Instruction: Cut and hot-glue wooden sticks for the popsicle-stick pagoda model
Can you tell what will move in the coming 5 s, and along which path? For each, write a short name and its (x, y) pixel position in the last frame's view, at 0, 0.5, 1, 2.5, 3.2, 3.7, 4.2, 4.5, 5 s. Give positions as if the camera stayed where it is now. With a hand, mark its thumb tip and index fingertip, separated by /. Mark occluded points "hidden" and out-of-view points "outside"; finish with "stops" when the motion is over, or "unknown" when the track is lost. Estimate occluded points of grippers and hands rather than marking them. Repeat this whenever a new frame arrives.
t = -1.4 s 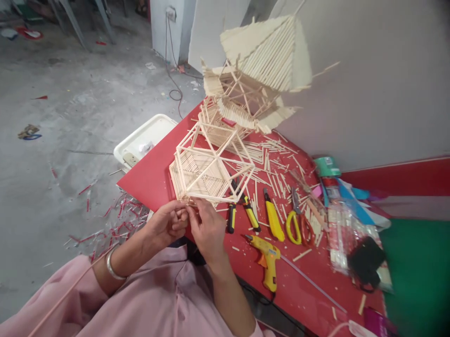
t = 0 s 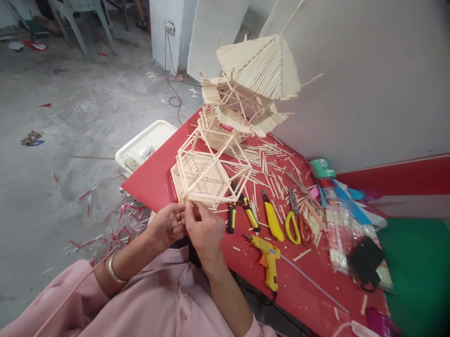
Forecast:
short wooden stick piece: (187, 205) (191, 216) (219, 222) (220, 214) (236, 248) stops
long wooden stick: hidden hidden hidden hidden hidden hidden (302, 194) (255, 232) (255, 225)
left hand: (185, 206)/(185, 214) (193, 219)/(190, 219) (230, 228)/(221, 227) (227, 224)/(226, 227) (250, 247)/(251, 242) (237, 231)/(245, 230) (242, 242)/(252, 240) (261, 234)/(261, 220) (243, 240)/(240, 226)
right hand: (189, 204)/(190, 202) (197, 222)/(193, 215) (244, 245)/(238, 237) (256, 239)/(235, 220) (271, 177)/(265, 174) (261, 164)/(257, 164) (305, 189)/(303, 189) (272, 266)/(265, 265) (285, 226)/(281, 218)

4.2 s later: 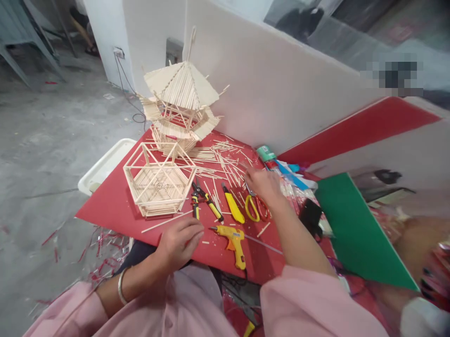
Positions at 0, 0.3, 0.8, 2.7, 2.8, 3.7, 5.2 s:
black and yellow snips: (202, 198) (202, 198) (202, 198) hidden hidden (190, 263) hidden
long wooden stick: (250, 180) (214, 223) (213, 217) (143, 253) (143, 257) (143, 260) (174, 250)
left hand: (199, 235)/(206, 230) (207, 222)/(210, 211) (195, 232)/(196, 222) (151, 223)/(153, 223) (151, 222)/(154, 222) (150, 220)/(153, 219) (185, 248)/(184, 254)
right hand: (249, 175)/(250, 175) (231, 248)/(227, 249) (239, 210)/(237, 204) unknown

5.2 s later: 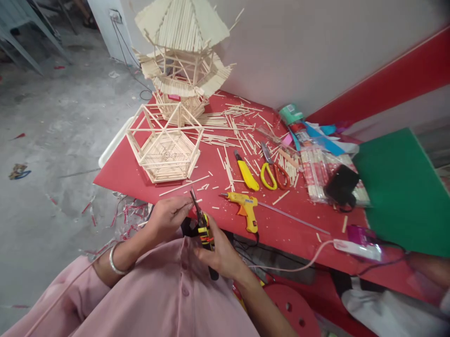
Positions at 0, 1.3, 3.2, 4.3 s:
long wooden stick: (181, 210) (155, 210) (166, 200) hidden
left hand: (192, 209)/(190, 213) (188, 202)/(197, 201) (200, 188)/(200, 191) (165, 188)/(165, 188)

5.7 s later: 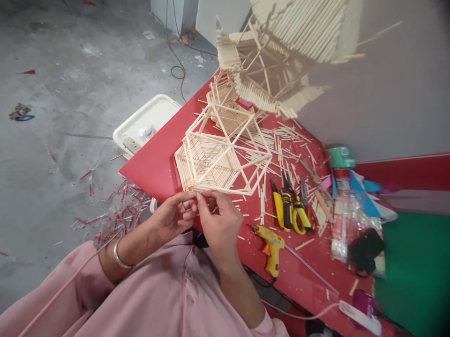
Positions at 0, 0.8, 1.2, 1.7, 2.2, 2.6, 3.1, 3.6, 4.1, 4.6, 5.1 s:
short wooden stick piece: (196, 195) (195, 192) (195, 191) (198, 197) (192, 195) (193, 194) (196, 198) (196, 203) (198, 204) (197, 194) (194, 194)
left hand: (195, 196)/(193, 202) (196, 192)/(191, 198) (198, 192)/(190, 199) (191, 195)/(190, 197) (192, 192)/(189, 198) (192, 192)/(191, 198) (196, 195)/(193, 203) (196, 196)/(194, 204) (203, 206)/(202, 211) (193, 202)/(195, 199) (192, 195)/(193, 199)
right hand: (202, 194)/(202, 195) (200, 196)/(195, 193) (202, 198)/(196, 190) (206, 201)/(199, 190) (198, 202)/(193, 189) (200, 201)/(192, 189) (208, 207)/(198, 193) (203, 211)/(198, 204) (201, 204)/(195, 202) (200, 192)/(198, 193) (198, 193)/(196, 196)

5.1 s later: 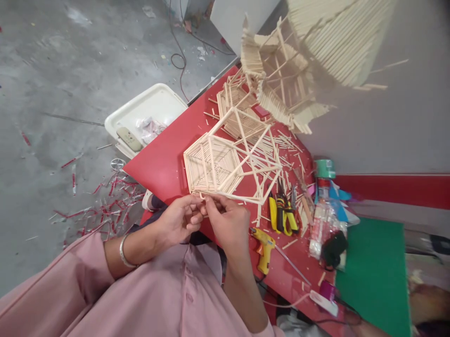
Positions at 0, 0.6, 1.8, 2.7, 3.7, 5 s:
black and yellow snips: (283, 205) (283, 205) (283, 205) (283, 205) (283, 205) (338, 227)
short wooden stick piece: (204, 198) (203, 197) (203, 197) (202, 197) (234, 233) (258, 220)
left hand: (203, 199)/(204, 203) (201, 200)/(202, 202) (203, 203)/(203, 201) (199, 198)/(201, 201) (245, 237)/(227, 240) (270, 225)/(252, 219)
right hand: (208, 197)/(204, 199) (209, 197)/(205, 199) (209, 197)/(205, 197) (207, 196)/(206, 198) (233, 238)/(225, 240) (290, 215)/(293, 206)

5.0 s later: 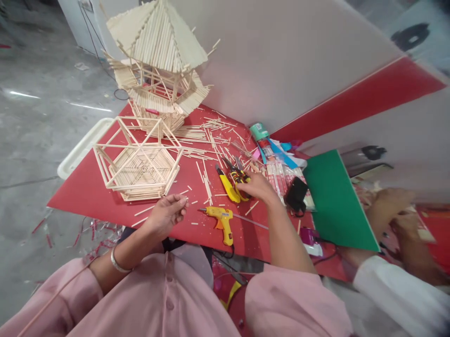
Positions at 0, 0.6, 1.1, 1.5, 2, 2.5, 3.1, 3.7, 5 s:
black and yellow snips: (236, 177) (227, 177) stops
scissors with yellow and red handles: (243, 183) (244, 183) (269, 184) (226, 217) (220, 202) (223, 206) (214, 220) (222, 206) (226, 198)
short wooden stick piece: (184, 199) (189, 201) (187, 196) (195, 200) (195, 199) (193, 199) (192, 196) (200, 182) (205, 180)
left hand: (190, 199)/(184, 201) (192, 200)/(188, 197) (191, 197)/(187, 200) (197, 197)/(193, 201) (197, 203)/(197, 202) (195, 198)/(192, 198) (200, 199)/(196, 200) (207, 184)/(205, 188) (212, 177)/(210, 185)
right hand: (236, 184)/(240, 175) (245, 189)/(246, 179) (253, 183)/(269, 174) (213, 212)/(217, 198) (200, 201)/(206, 189) (205, 206)/(208, 196) (206, 220)/(210, 205) (212, 202)/(214, 199) (216, 201)/(220, 189)

